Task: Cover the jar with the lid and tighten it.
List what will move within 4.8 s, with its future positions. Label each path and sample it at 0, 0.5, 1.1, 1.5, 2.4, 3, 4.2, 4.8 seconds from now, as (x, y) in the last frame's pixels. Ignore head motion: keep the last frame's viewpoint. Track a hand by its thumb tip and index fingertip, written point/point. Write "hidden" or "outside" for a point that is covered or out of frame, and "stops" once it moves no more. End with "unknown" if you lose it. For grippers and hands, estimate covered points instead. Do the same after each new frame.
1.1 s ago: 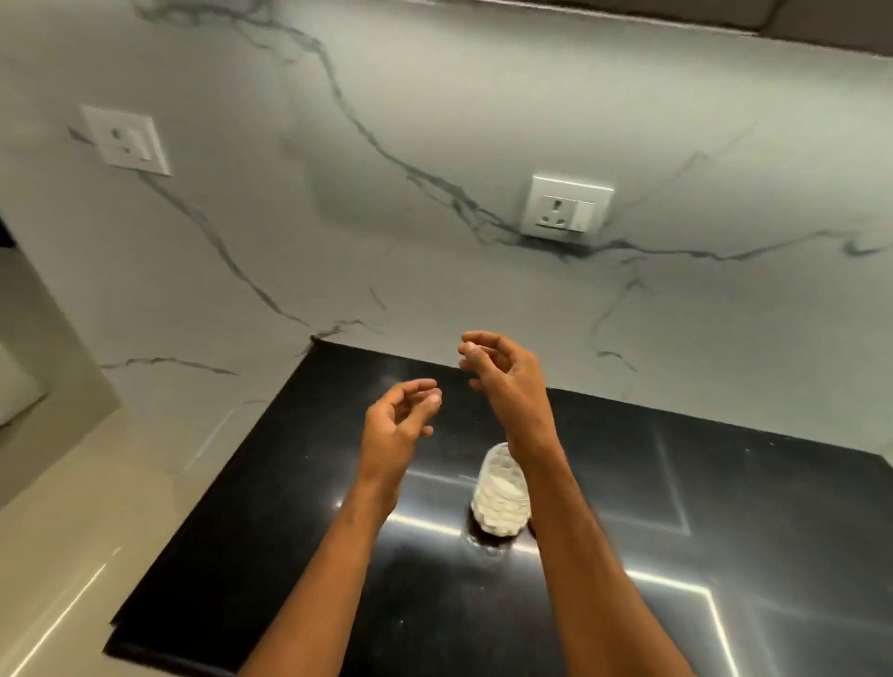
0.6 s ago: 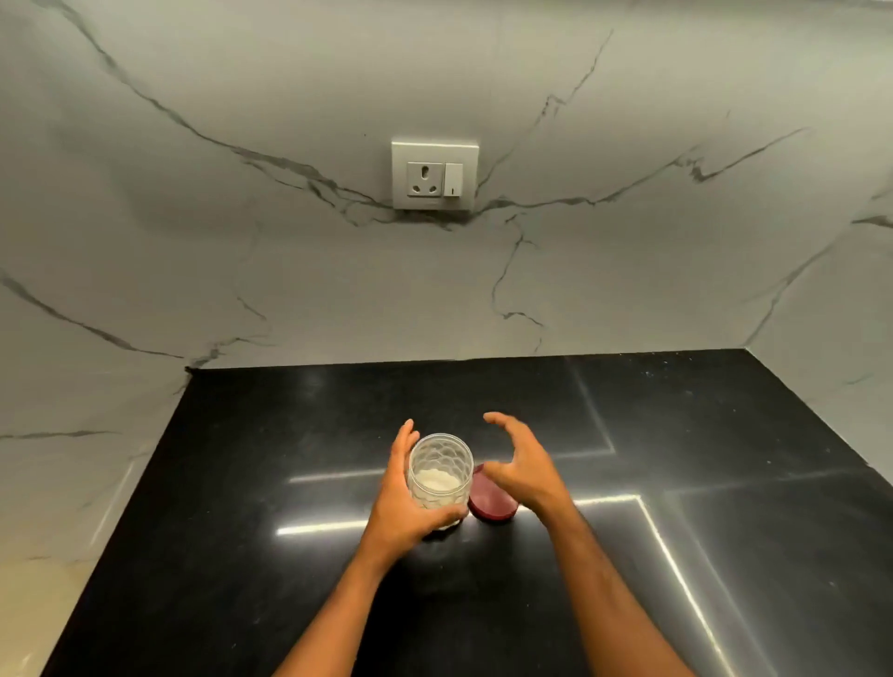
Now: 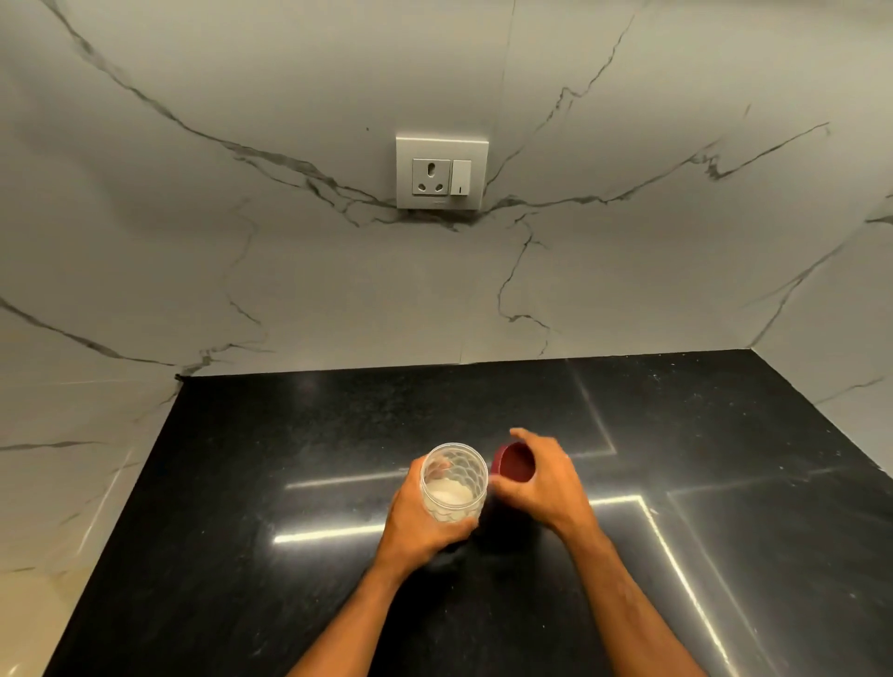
clear textured jar with white powder: (453, 489) (452, 498) (446, 486) (439, 481) (419, 461) (414, 462) (420, 456) (424, 447)
round red lid: (513, 463) (468, 450) (457, 450) (448, 439) (421, 421) (417, 426) (422, 410) (422, 407)
left hand: (482, 527)/(449, 465) (482, 527)/(446, 456) (481, 501)/(444, 429) (476, 493)/(436, 424) (453, 473)/(413, 394) (447, 472)/(407, 393) (455, 467)/(412, 386) (457, 457)/(410, 379)
right hand: (487, 478)/(513, 429) (460, 476)/(484, 456) (447, 481)/(453, 402) (431, 474)/(442, 386) (403, 464)/(425, 363) (413, 462)/(404, 358) (409, 451)/(427, 352) (398, 443)/(430, 346)

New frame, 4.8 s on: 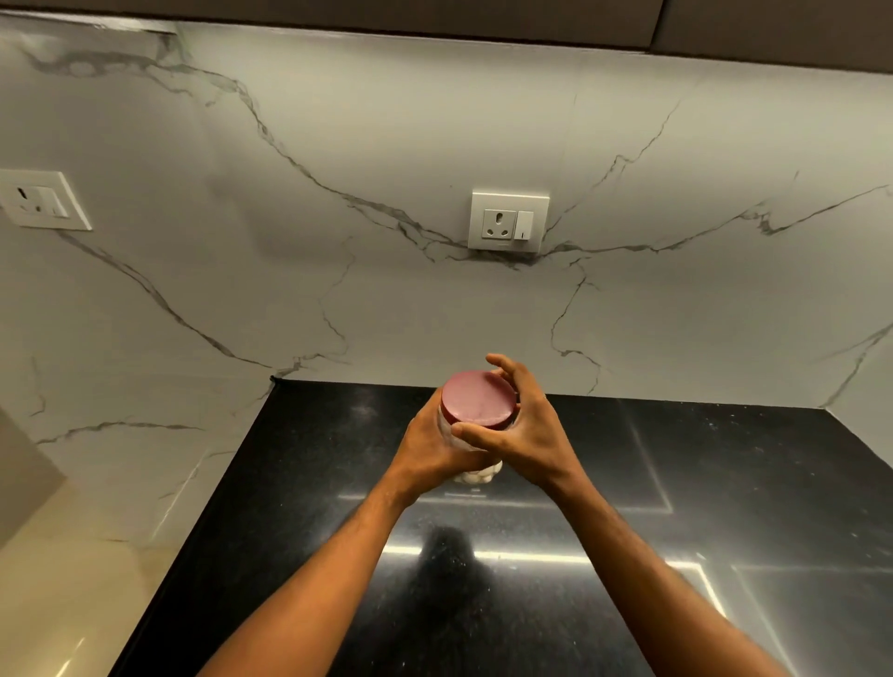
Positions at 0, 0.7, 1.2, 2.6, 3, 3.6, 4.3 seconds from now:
clear textured jar with white powder: (476, 438) (476, 452) (478, 455) (488, 460) (489, 468) (475, 462) (481, 495)
round red lid: (479, 398) (485, 407) (485, 410) (495, 414) (496, 425) (475, 428) (483, 463)
left hand: (503, 453)/(468, 386) (499, 472)/(479, 399) (501, 472)/(476, 396) (500, 477)/(491, 404) (515, 481)/(491, 405) (490, 479)/(463, 415) (484, 517)/(461, 460)
right hand: (456, 427)/(488, 357) (461, 442)/(492, 360) (465, 446)/(493, 373) (475, 450)/(502, 367) (472, 454)/(497, 392) (481, 475)/(495, 415) (487, 504)/(503, 455)

